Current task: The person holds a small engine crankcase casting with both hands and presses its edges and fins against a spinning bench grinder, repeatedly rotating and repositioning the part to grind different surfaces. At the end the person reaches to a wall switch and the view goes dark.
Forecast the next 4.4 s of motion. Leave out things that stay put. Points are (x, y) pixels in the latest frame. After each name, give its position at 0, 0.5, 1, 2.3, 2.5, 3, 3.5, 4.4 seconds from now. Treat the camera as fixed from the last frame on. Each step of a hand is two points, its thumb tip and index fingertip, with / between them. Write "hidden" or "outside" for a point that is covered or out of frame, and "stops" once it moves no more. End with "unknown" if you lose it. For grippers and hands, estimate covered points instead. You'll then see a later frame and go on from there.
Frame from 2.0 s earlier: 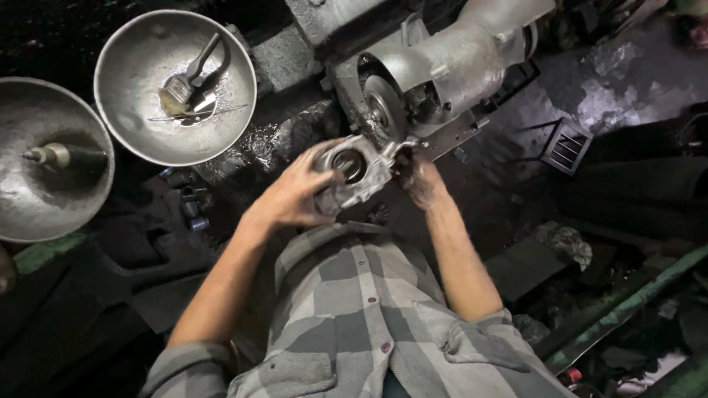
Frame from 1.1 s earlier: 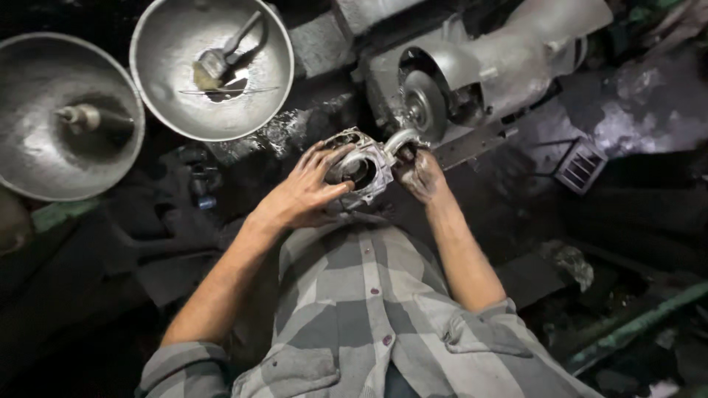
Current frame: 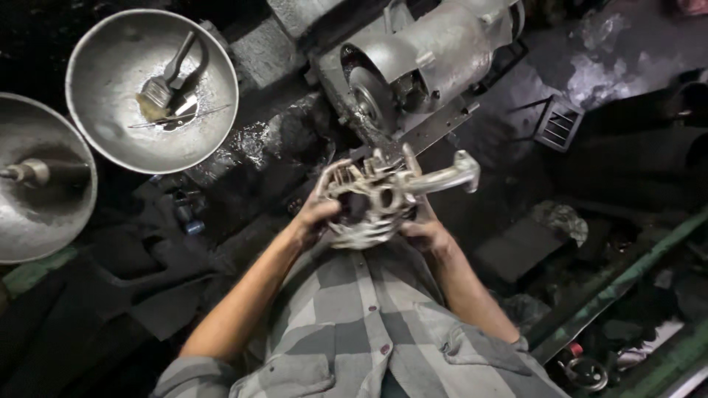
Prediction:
finned aluminium engine casting with curved pipe: (371, 201) (318, 183) (307, 170) (339, 157) (323, 159) (331, 161) (325, 181) (333, 195)
left hand: (337, 203)/(351, 159) (287, 173)/(311, 170) (284, 153)/(299, 151) (338, 179)/(317, 121) (324, 185)/(302, 125) (318, 206)/(322, 136) (317, 228)/(316, 165) (301, 195)/(322, 179)
right hand: (405, 228)/(406, 160) (393, 138)/(386, 137) (388, 137)/(383, 141) (413, 131)/(408, 134) (395, 137)/(390, 125) (396, 117)/(391, 115) (383, 134)/(378, 132) (403, 172)/(400, 159)

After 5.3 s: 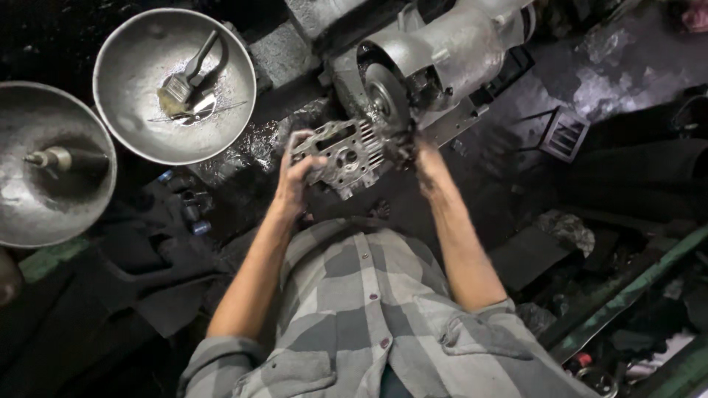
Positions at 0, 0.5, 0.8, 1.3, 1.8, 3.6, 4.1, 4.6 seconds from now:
finned aluminium engine casting with curved pipe: (344, 157) (341, 146) (326, 148) (360, 154) (317, 216) hidden hidden hidden
left hand: (318, 161)/(314, 137) (326, 176)/(322, 132) (312, 178)/(309, 139) (345, 187)/(348, 144) (293, 255)/(289, 219) (703, 83)/outside unknown
right hand: (413, 130)/(400, 135) (414, 138)/(409, 133) (399, 142)/(395, 140) (427, 139)/(425, 128) (422, 205)/(420, 195) unknown

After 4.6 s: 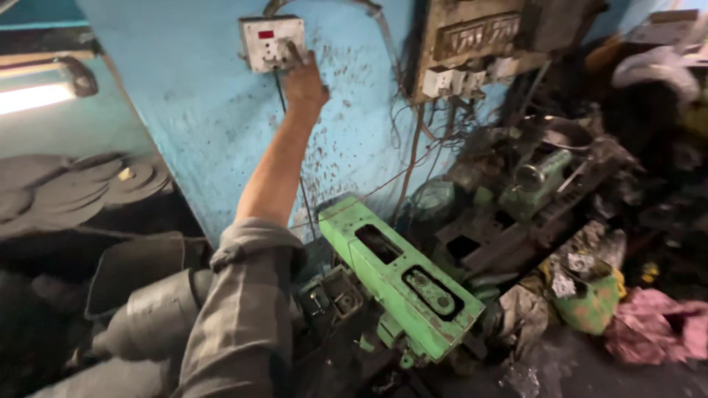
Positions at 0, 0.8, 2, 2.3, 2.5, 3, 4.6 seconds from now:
left hand: (332, 81)/(315, 31) outside unknown
right hand: (435, 379)/(442, 371) outside/(371, 391) outside outside outside outside outside

